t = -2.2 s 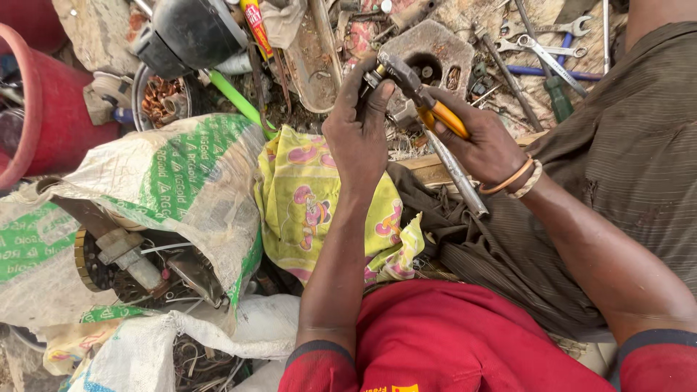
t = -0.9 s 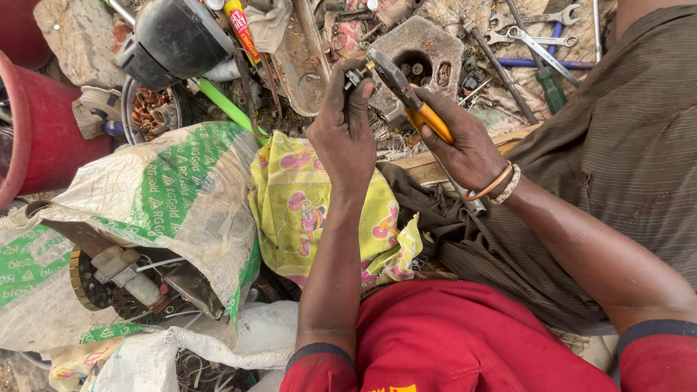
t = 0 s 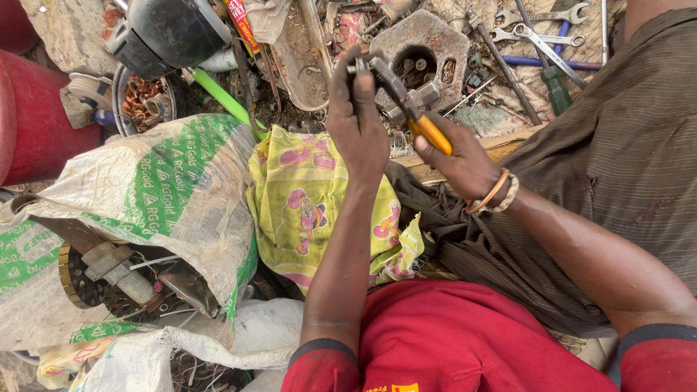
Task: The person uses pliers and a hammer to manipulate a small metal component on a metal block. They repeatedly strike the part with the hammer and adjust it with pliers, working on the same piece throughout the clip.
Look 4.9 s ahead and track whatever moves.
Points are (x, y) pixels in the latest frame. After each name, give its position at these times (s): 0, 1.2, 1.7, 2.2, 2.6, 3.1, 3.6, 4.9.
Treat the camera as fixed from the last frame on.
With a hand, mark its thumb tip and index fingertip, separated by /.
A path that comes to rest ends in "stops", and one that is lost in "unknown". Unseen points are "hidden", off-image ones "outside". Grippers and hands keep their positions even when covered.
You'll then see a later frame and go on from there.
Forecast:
yellow-handled pliers: (412, 111) (412, 108) (416, 110) (423, 108) (426, 103) (428, 98) (505, 69) (513, 99)
small metal valve component: (358, 68) (366, 73) (375, 81) (383, 87) (384, 90) (379, 84) (339, 68) hidden
left hand: (366, 75)/(356, 48) (371, 81)/(368, 62) (365, 77)/(394, 66) (400, 83)/(388, 76) (413, 85)/(395, 80) (396, 88)/(393, 80) (345, 73)/(346, 67) (275, 61)/(281, 61)
right hand: (412, 143)/(411, 128) (409, 141)/(417, 105) (413, 138)/(414, 135) (410, 142)/(424, 135) (424, 124)/(433, 113) (425, 126)/(437, 107) (501, 87)/(516, 76) (365, 112)/(365, 112)

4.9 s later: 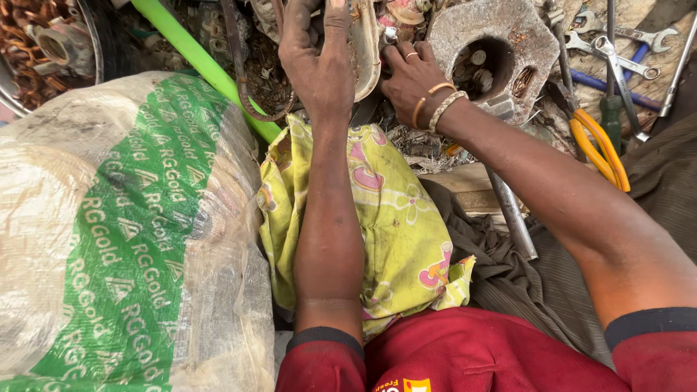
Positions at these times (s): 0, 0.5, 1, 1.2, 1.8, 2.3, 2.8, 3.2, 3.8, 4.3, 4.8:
small metal valve component: hidden hidden (419, 58) (427, 81) (422, 80) (415, 95) hidden hidden hidden (413, 76) (413, 77)
flat steel chisel: hidden hidden (556, 70) (573, 84) (515, 84) (488, 86) (479, 82) (461, 77) (477, 83) (482, 79) (469, 83)
left hand: (334, 2)/(337, 2) (355, 10)/outside (425, 68)/(420, 37) (429, 92)/(431, 66) (420, 89)/(421, 68) (419, 98)/(413, 82) (433, 102)/(430, 62) (441, 97)/(439, 75) (424, 102)/(412, 82) (412, 84)/(420, 67) (409, 83)/(414, 69)
right hand: (403, 100)/(400, 98) (404, 101)/(398, 95) (585, 74)/(593, 58) (601, 69)/(617, 58) (514, 70)/(533, 57) (489, 75)/(503, 62) (460, 76)/(473, 57) (440, 69)/(458, 56) (468, 69)/(493, 51) (469, 74)/(502, 51) (459, 77)/(497, 55)

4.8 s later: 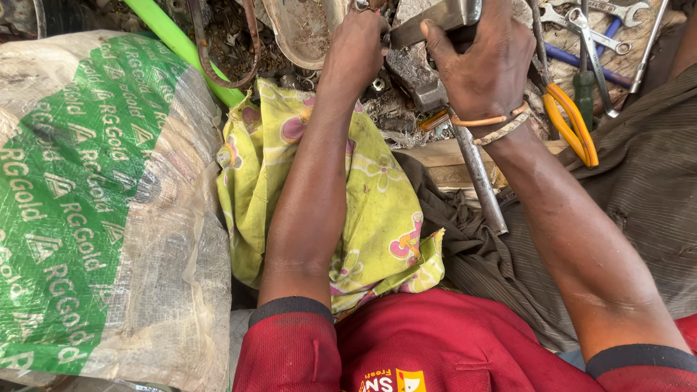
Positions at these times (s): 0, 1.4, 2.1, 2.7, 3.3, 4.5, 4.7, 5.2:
small metal valve component: (386, 40) hidden hidden hidden hidden hidden (377, 26) (393, 27)
steel hammer: (470, 157) (470, 157) (576, 76) (606, 60) (544, 37) (501, 145) stops
flat steel chisel: (433, 20) (400, 13) (414, 11) (392, 16) (396, 15) outside outside outside
left hand: (381, 46)/(386, 31) (400, 42)/(389, 31) (405, 44)/(403, 31) (396, 47)/(389, 33) (397, 42)/(392, 30) outside outside outside
right hand: (428, 28)/(466, 1) (441, 81)/(485, 51) (528, 113)/(563, 63) (546, 73)/(575, 23) (487, 51)/(520, 9) (432, 103)/(439, 83) (376, 62)/(372, 56) (422, 31)/(426, 26)

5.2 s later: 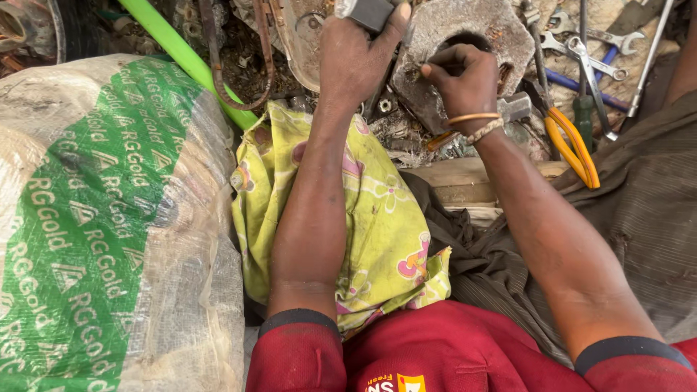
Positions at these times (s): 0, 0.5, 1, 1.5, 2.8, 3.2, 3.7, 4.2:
small metal valve component: (396, 63) (410, 64) (410, 63) (411, 62) (403, 73) (399, 73) hidden hidden
flat steel chisel: (372, 15) (376, 25) (403, 27) (475, 29) (447, 53) (451, 55) (442, 47) (436, 46)
left hand: (405, 11)/(395, 23) (404, 33)/(382, 27) (434, 42)/(412, 27) (393, 53)/(411, 36) (389, 69)/(399, 64) (385, 70)/(395, 63) (405, 71)/(406, 44) (443, 68)/(429, 30)
right hand: (425, 67)/(429, 63) (423, 62)/(417, 56) (412, 66)/(421, 23) (456, 37)/(465, 23) (450, 36)/(460, 25) (427, 65)/(449, 38) (411, 69)/(431, 50) (435, 66)/(430, 52)

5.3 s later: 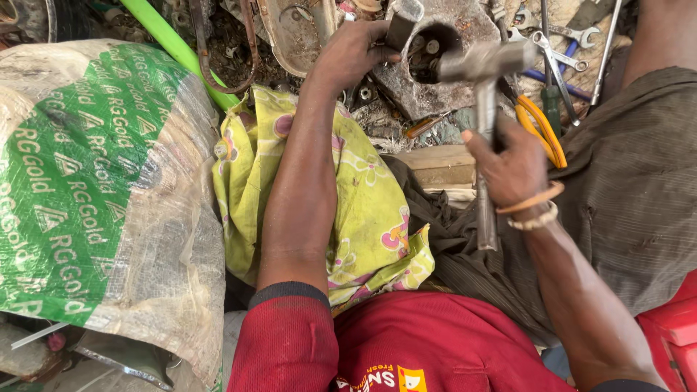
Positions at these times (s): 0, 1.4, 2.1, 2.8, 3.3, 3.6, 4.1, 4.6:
steel hammer: (486, 125) (539, 26) (466, 37) (494, 147) (477, 136) stops
flat steel chisel: (401, 26) (402, 29) (400, 34) (377, 11) outside outside outside (360, 6)
left hand: (398, 54)/(400, 30) (400, 48)/(394, 23) (398, 51)/(395, 33) (389, 40)/(371, 28) outside outside outside (360, 20)/(348, 18)
right hand: (468, 131)/(480, 116) (523, 70)/(562, 7) (455, 84)/(486, 13) (486, 139)/(484, 125) (401, 111)/(378, 83) (393, 110)/(394, 105) (280, 299)/(248, 303) (394, 61)/(397, 28)

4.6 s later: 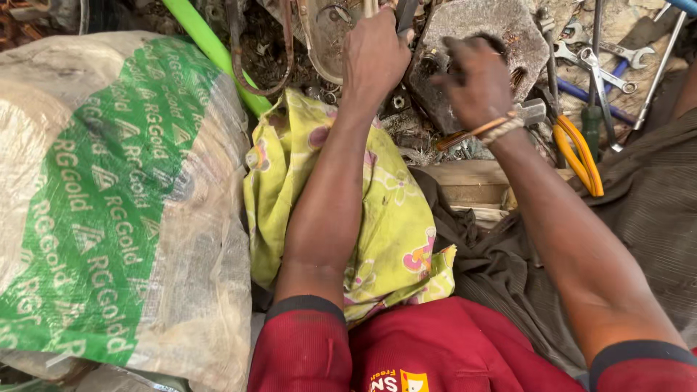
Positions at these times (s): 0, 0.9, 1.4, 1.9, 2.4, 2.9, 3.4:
small metal valve component: hidden (470, 91) (474, 91) (490, 85) (504, 111) hidden hidden
flat steel chisel: (406, 15) (427, 14) stops
small brass pin: hidden hidden (464, 86) (469, 74) (443, 51) hidden hidden
left hand: (405, 30)/(392, 26) (460, 87)/(466, 76) (460, 84)/(459, 77) (455, 72)/(448, 68) (442, 49)/(453, 35) (417, 36)/(416, 26) (355, 5)/(350, 4)
right hand: (435, 76)/(443, 42) (482, 106)/(481, 80) (490, 94)/(485, 77) (501, 98)/(506, 75) (531, 99)/(512, 85) (484, 173)/(477, 144) (303, 2)/outside

